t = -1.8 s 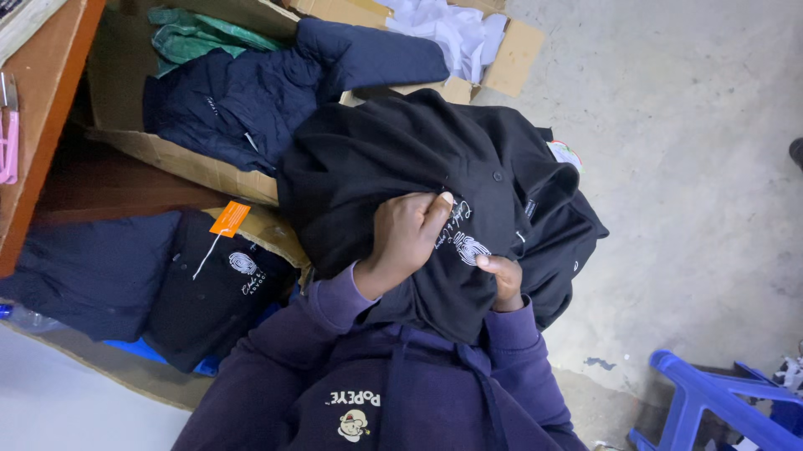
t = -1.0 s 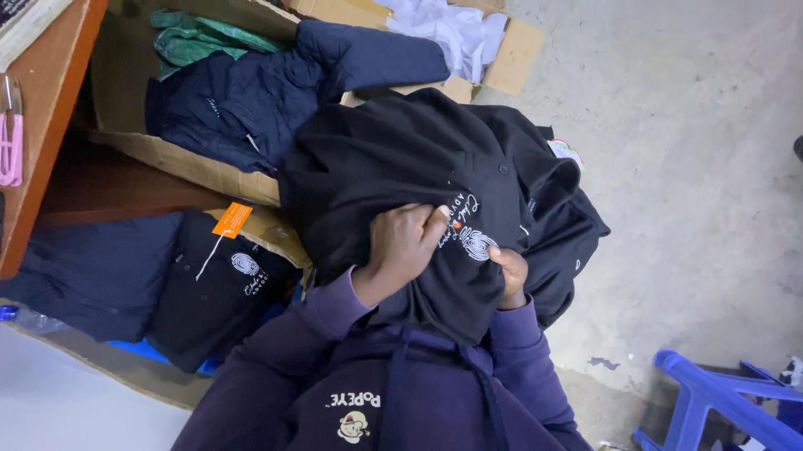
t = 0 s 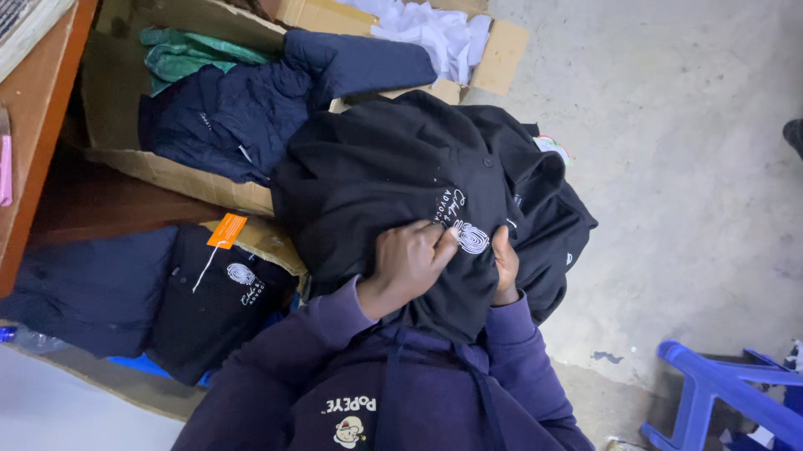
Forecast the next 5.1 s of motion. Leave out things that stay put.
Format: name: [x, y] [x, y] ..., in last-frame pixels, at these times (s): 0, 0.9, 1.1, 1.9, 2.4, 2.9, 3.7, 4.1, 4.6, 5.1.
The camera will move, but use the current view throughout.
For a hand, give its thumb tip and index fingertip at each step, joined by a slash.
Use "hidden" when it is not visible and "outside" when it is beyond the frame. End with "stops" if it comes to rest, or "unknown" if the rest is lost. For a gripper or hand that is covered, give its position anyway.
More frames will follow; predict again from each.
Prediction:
black polo shirt with white logo: [395, 200] [411, 208] [427, 214] [363, 190] [369, 208] [374, 192] [372, 177] [358, 159] [373, 214] [387, 190]
purple lighter: hidden [281, 158] [47, 136] outside outside stops
white backing sheet: hidden hidden hidden [419, 230] [422, 233] [503, 202] [502, 171] [457, 175] [462, 163] [488, 177]
left hand: [456, 237]/[436, 257] [345, 155]/[347, 138] [112, 138]/[69, 101] [410, 231]/[413, 210] [406, 209]/[403, 197] [447, 225]/[415, 240] [450, 213]/[444, 203] [384, 195]/[391, 196] [381, 161]/[392, 174] outside
right hand: [505, 235]/[459, 230] [503, 253]/[497, 242] [526, 279]/[523, 249] [449, 282]/[425, 272] [434, 239]/[425, 218] [534, 176]/[532, 192] [523, 225]/[529, 221] [503, 240]/[509, 230] [466, 241]/[461, 230] [485, 235]/[476, 243]

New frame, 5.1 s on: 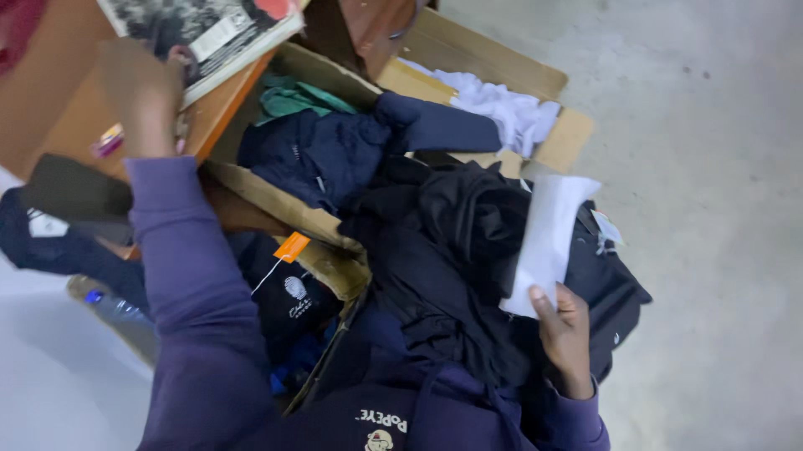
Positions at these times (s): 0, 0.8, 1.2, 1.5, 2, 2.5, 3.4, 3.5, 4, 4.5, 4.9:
black polo shirt with white logo: [452, 238] [468, 216] [465, 218] [452, 225] [447, 228] [455, 225] [461, 235] stops
large black-handled scissors: [167, 35] [455, 330] [449, 324] [475, 305] [486, 292] [475, 292] [453, 325] [449, 324] [451, 332] [457, 329] [461, 322]
white backing sheet: [547, 244] [574, 223] [570, 226] [560, 236] [552, 251] [558, 265] [554, 299] [555, 303] [538, 325] [524, 334] [524, 338]
left hand: [185, 43]/[151, 56] [434, 374]/[438, 365] [421, 367]/[417, 356] [448, 348]/[442, 346] [470, 334]/[457, 328] [436, 327]/[434, 317] [413, 361]/[414, 328] [401, 363]/[404, 339] [414, 384]/[408, 369] [425, 380]/[420, 365] [432, 370]/[423, 359]
right hand: [536, 297]/[526, 304] [566, 269]/[550, 254] [560, 272]/[543, 269] [529, 291]/[515, 295] [518, 307]/[501, 319] [549, 303]/[552, 301] [524, 326]/[540, 305] [521, 327]/[530, 310] [489, 355]/[511, 336] [483, 362]/[503, 340] [485, 356]/[494, 339]

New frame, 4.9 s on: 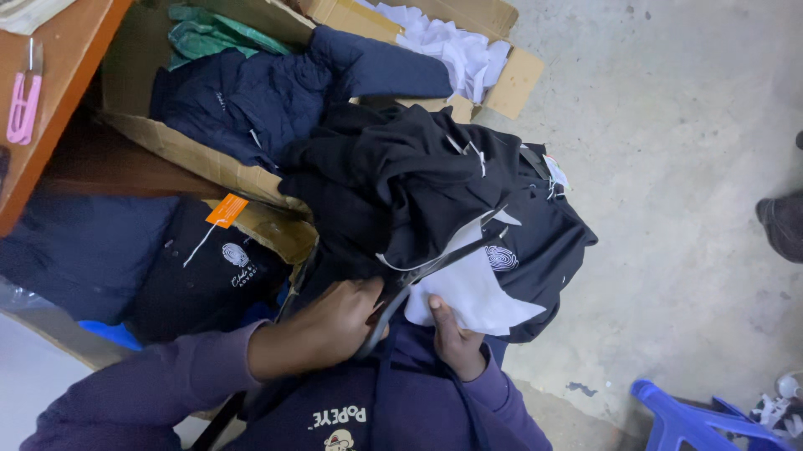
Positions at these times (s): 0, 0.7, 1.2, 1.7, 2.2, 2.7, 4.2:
black polo shirt with white logo: [408, 182] [402, 184] [399, 180] [395, 179] [400, 179] [404, 183] [392, 184]
large black-handled scissors: [409, 277] [384, 288] [407, 289] [411, 289] [400, 280] [373, 301] [396, 294]
white backing sheet: [474, 286] [502, 267] [518, 270] [504, 278] [496, 277] [531, 280] [523, 282]
left hand: [383, 327]/[374, 317] [325, 302]/[333, 290] [365, 334]/[371, 291] [369, 332]/[369, 305] [351, 307]/[348, 288] [322, 335]/[327, 316] [344, 337]/[345, 327]
right hand: [437, 307]/[446, 289] [477, 277]/[479, 268] [491, 284]/[493, 281] [476, 296]/[487, 273] [519, 287]/[495, 257] [508, 283]/[518, 261] [483, 291]/[506, 263]

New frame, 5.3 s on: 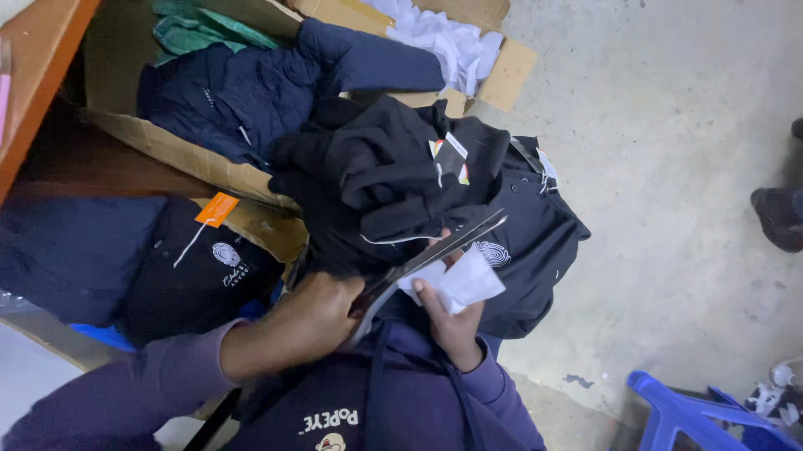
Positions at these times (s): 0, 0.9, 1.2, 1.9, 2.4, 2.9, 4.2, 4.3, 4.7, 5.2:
black polo shirt with white logo: [383, 175] [229, 77] [270, 136] stops
black polo shirt with white logo: [514, 251] [514, 251] [514, 251] [514, 251] [434, 215] [396, 242] [397, 236] [400, 243] [384, 248] [395, 242]
large black-handled scissors: [395, 276] [182, 62] [288, 131] [280, 115] [415, 194] [389, 204] [336, 175] [362, 176] [382, 174] [335, 129]
white backing sheet: [457, 281] [492, 53] [479, 45] hidden hidden hidden hidden hidden hidden hidden
white backing sheet: hidden hidden hidden hidden hidden hidden [448, 244] [441, 259] [450, 291] [409, 233]
left hand: [370, 315]/[355, 310] [150, 104]/[126, 74] [264, 166]/[256, 148] [286, 148]/[268, 137] [414, 259]/[411, 246] [410, 270]/[407, 248] [407, 267]/[407, 219] [407, 269]/[408, 220] [406, 296]/[432, 254] [379, 235]/[382, 155]
right hand: [417, 289]/[450, 249] [475, 58]/[474, 56] [455, 62]/[474, 60] [461, 76]/[458, 82] [514, 245]/[534, 251] [414, 337]/[415, 301] [480, 261]/[490, 291] [458, 280]/[473, 287] [417, 255]/[409, 252] [432, 253]/[425, 248]

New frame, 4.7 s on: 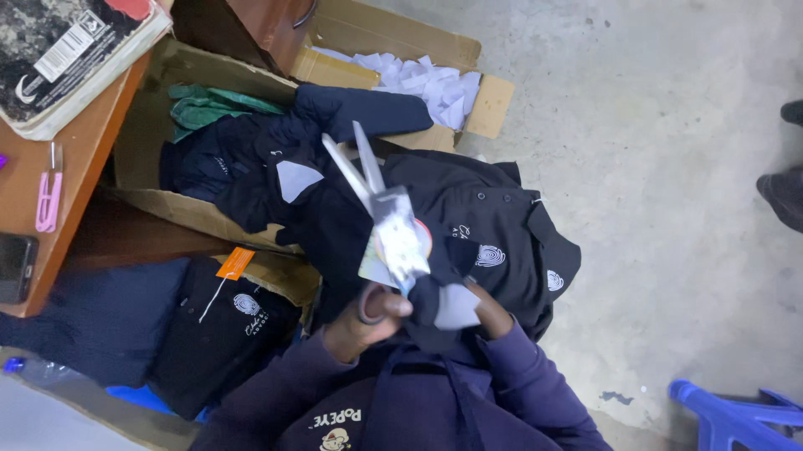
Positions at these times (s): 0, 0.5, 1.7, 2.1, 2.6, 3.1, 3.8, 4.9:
black polo shirt with white logo: [383, 269] [391, 265] [379, 244] [391, 237] [384, 242] [404, 238] [401, 217] [397, 221]
large black-handled scissors: [375, 204] [328, 171] [425, 231] [371, 185] [355, 194] [377, 231] [380, 182] [428, 281]
white backing sheet: [457, 306] [410, 256] [426, 184] [451, 216] [428, 221] [446, 177] [490, 183] [508, 175]
left hand: [412, 314]/[431, 272] [377, 259]/[373, 187] [426, 267]/[418, 243] [417, 244]/[412, 216] [396, 259]/[391, 233] [409, 285]/[410, 285] [426, 239]/[407, 221] [426, 323]/[412, 325]
right hand: [420, 276]/[413, 274] [435, 272]/[428, 268] [489, 219]/[485, 229] [490, 253]/[487, 253] [455, 280]/[468, 258] [470, 211]/[470, 224] [482, 209]/[472, 228] [496, 200]/[482, 220]

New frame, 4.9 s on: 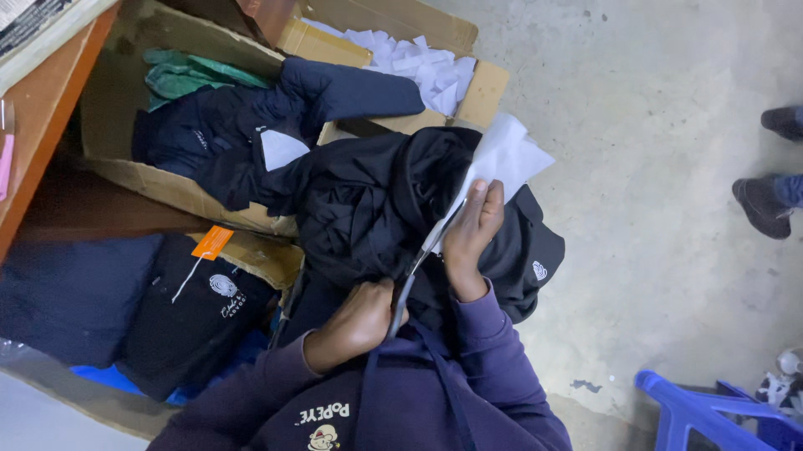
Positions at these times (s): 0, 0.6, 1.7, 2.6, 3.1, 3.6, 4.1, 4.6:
large black-handled scissors: [412, 269] [422, 253] [414, 246] [398, 271] [401, 266] [410, 270] [413, 260] [404, 257]
white backing sheet: [499, 165] [493, 185] [490, 205] [501, 218] [491, 230] [484, 249] [471, 254] [475, 250]
left hand: [408, 312]/[394, 313] [417, 292]/[405, 290] [399, 290]/[387, 281] [361, 312]/[361, 289] [370, 313]/[363, 298] [379, 320]/[375, 306] [388, 304]/[383, 299] [370, 297]/[361, 289]
right hand: [486, 191]/[470, 210] [474, 223]/[462, 236] [467, 231]/[466, 244] [485, 239]/[483, 214] [469, 268]/[474, 257] [443, 287]/[452, 318] [425, 296]/[438, 290] [454, 268]/[456, 262]

